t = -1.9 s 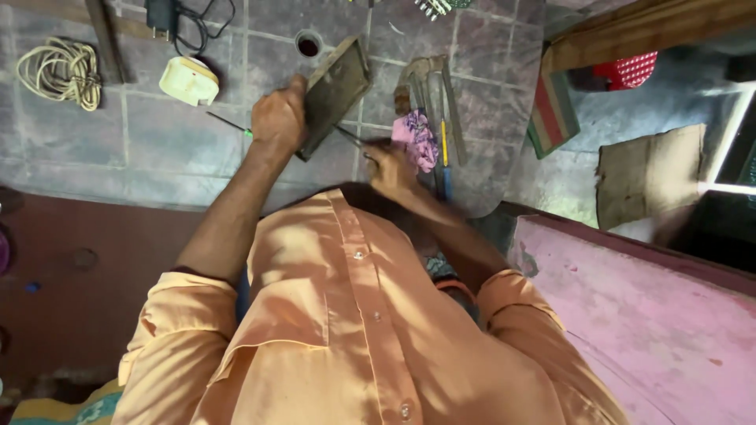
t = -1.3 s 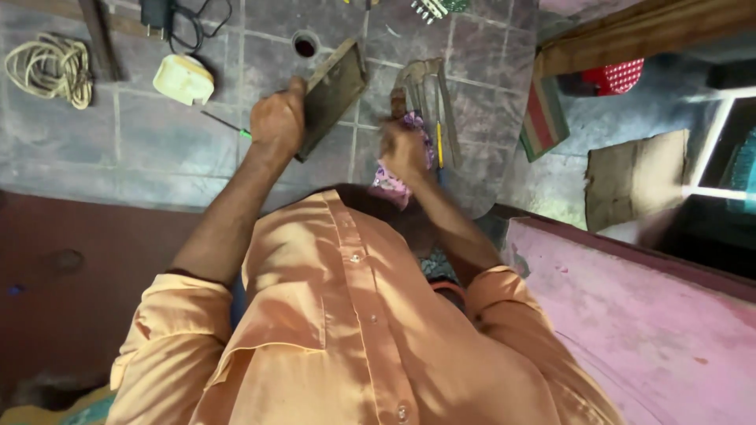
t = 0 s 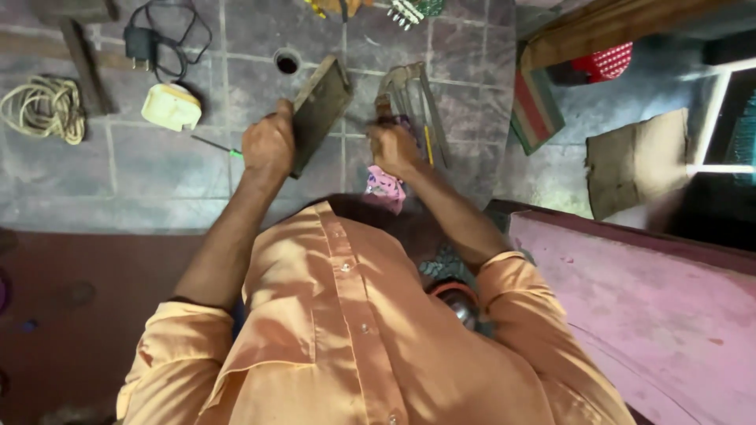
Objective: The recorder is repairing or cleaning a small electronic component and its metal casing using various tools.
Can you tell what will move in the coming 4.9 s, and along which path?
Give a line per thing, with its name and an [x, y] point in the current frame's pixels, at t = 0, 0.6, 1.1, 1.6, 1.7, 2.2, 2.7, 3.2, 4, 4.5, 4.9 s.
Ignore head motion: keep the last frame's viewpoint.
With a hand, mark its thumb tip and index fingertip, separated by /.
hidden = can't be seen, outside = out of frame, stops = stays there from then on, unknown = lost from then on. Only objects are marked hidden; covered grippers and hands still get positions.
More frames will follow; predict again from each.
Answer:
black-handled screwdriver: [367, 126] [367, 119] [367, 127] [368, 118] [369, 117] [356, 145] [367, 117] [359, 137] [365, 133] [366, 134] [372, 125]
right hand: [375, 135]/[367, 126] [375, 136]/[370, 123] [377, 137]/[370, 124] [375, 131]/[370, 119] [377, 130]/[372, 117] [369, 158]/[360, 142] [374, 143]/[365, 130] [374, 146]/[367, 132] [376, 143]/[370, 130] [377, 145]/[371, 132] [376, 138]/[370, 126]

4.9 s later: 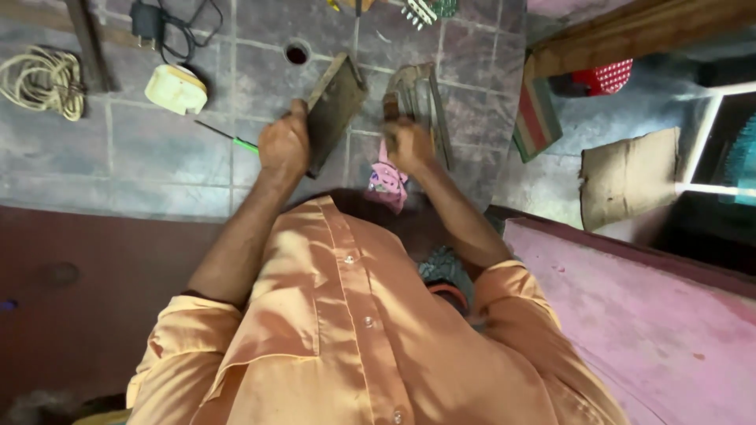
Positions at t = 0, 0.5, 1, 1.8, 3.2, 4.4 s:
rusty rectangular metal casing: [334, 111] [331, 108] [320, 81] [320, 91] stops
black-handled screwdriver: [383, 125] [381, 115] [365, 120] [362, 137] [356, 148] [355, 149]
left hand: [296, 120]/[298, 112] [295, 121]/[297, 111] [296, 107]/[288, 83] [292, 139]/[281, 73] [289, 136]/[278, 75] [290, 133]/[278, 76]
right hand: [386, 138]/[381, 126] [385, 136]/[379, 121] [374, 139]/[370, 119] [373, 158]/[361, 142] [368, 165]/[357, 153] [368, 166]/[358, 153]

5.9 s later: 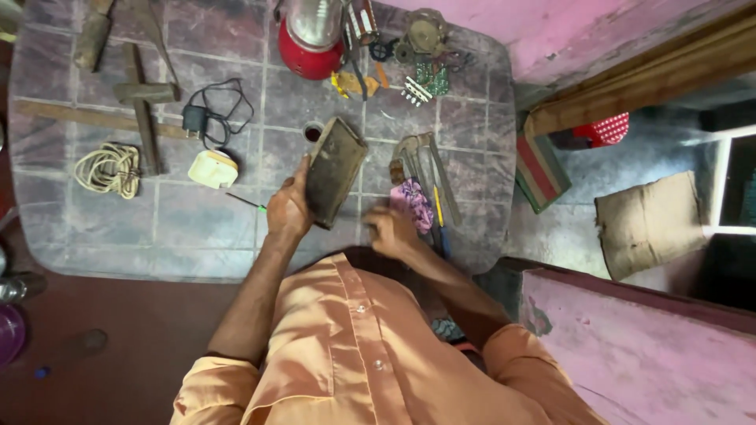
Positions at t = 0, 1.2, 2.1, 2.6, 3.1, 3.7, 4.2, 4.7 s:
rusty rectangular metal casing: [334, 171] [341, 173] [342, 175] [342, 176] [342, 173] [347, 177] [351, 163] [345, 162]
black-handled screwdriver: [366, 222] [390, 164] [383, 193] [381, 187] [376, 197] [377, 207] [364, 226] [393, 188]
left hand: [306, 207]/[303, 154] [308, 206]/[309, 157] [306, 198]/[316, 157] [307, 200]/[318, 159] [307, 199]/[315, 157] [309, 201]/[320, 160] [314, 188]/[325, 148] [310, 187]/[319, 150]
right hand: [377, 232]/[366, 216] [396, 173]/[392, 161] [389, 205]/[386, 193] [388, 205]/[380, 192] [386, 216]/[381, 201] [382, 224]/[376, 211] [378, 232]/[369, 219] [403, 194]/[400, 183]

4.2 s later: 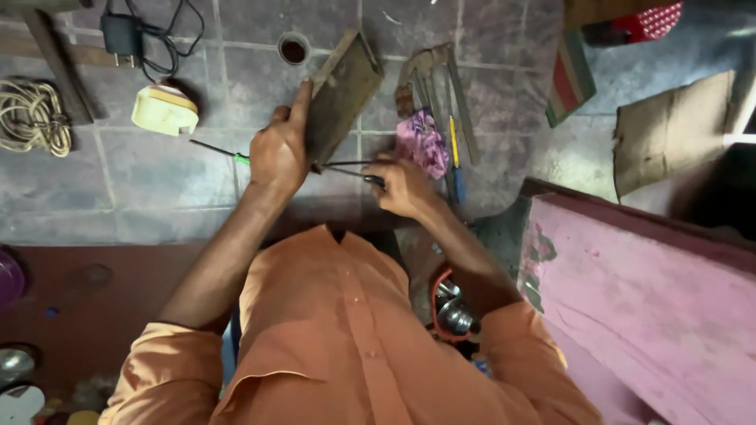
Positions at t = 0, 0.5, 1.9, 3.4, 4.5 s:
rusty rectangular metal casing: [340, 98] [331, 100] [333, 138] [310, 95] [310, 85]
black-handled screwdriver: [361, 176] [397, 129] [389, 192] [373, 134] [374, 136]
left hand: [293, 136]/[301, 78] [287, 137]/[292, 85] [299, 156]/[300, 133] [294, 123]/[291, 102] [285, 116]/[285, 94]
right hand: [379, 183]/[368, 167] [410, 137]/[406, 123] [389, 196]/[386, 184] [382, 143]/[375, 132] [386, 146]/[376, 134]

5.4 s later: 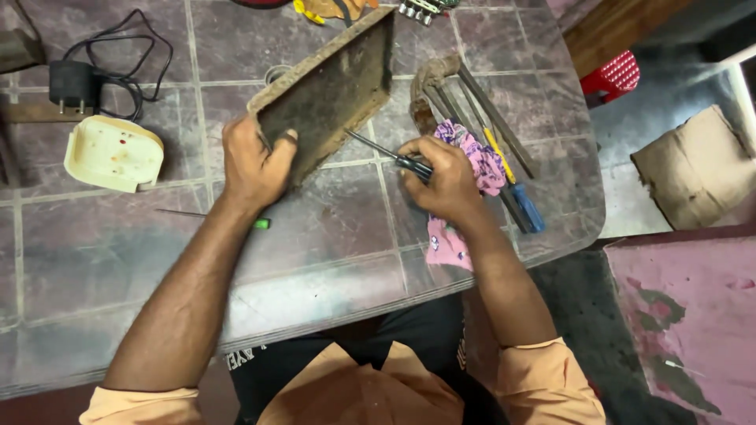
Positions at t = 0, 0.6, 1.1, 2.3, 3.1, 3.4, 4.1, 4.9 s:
rusty rectangular metal casing: [324, 97] [316, 106] [325, 132] [319, 139] [319, 138] [301, 132] [305, 155] [305, 136]
black-handled screwdriver: [396, 157] [436, 123] [417, 79] [390, 92] [387, 81] [372, 72] [374, 97] [377, 79]
left hand: [288, 134]/[287, 112] [263, 117]/[274, 102] [257, 104]/[261, 95] outside/[481, 404] [248, 184]/[257, 171] [269, 184]/[277, 171] [295, 193]/[300, 181] [447, 322]/[452, 288]
right hand: [406, 172]/[404, 155] [421, 139]/[422, 118] [395, 97]/[399, 109] [382, 112]/[384, 83] [381, 107]/[387, 78] [365, 100]/[372, 71] [366, 122]/[376, 92] [367, 103]/[375, 72]

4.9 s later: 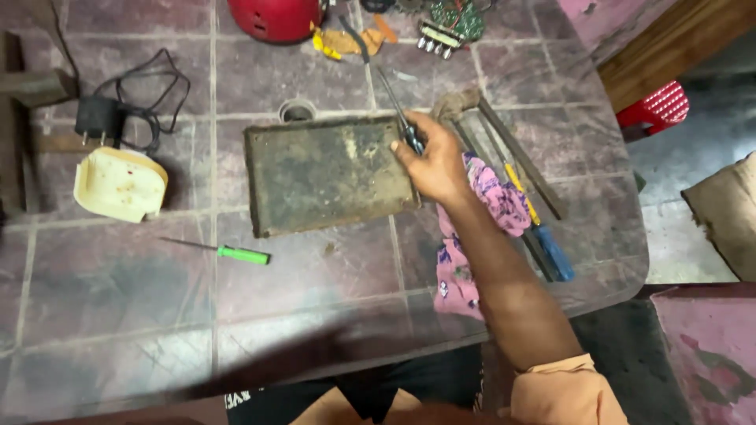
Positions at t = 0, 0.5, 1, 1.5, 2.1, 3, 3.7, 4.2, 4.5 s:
rusty rectangular metal casing: [332, 175] [332, 167] [333, 179] [325, 157] [321, 149] [338, 165] [342, 174] [345, 162] [345, 163]
black-handled screwdriver: [404, 122] [406, 121] [412, 118] [415, 124] [411, 129] [382, 137] [387, 137] [370, 146] [382, 135]
left hand: [461, 399]/[469, 359] [267, 146]/[236, 98] [268, 151]/[262, 139] [243, 133]/[246, 128] [227, 121]/[245, 117] [261, 146]/[256, 143] [278, 164]/[284, 150] stops
right hand: [393, 145]/[403, 115] [396, 140]/[405, 111] [400, 140]/[409, 111] [424, 141]/[421, 119] [417, 140]/[420, 123] [391, 153]/[387, 130] [392, 148]/[392, 132] [372, 150]/[371, 129] [376, 147]/[373, 125]

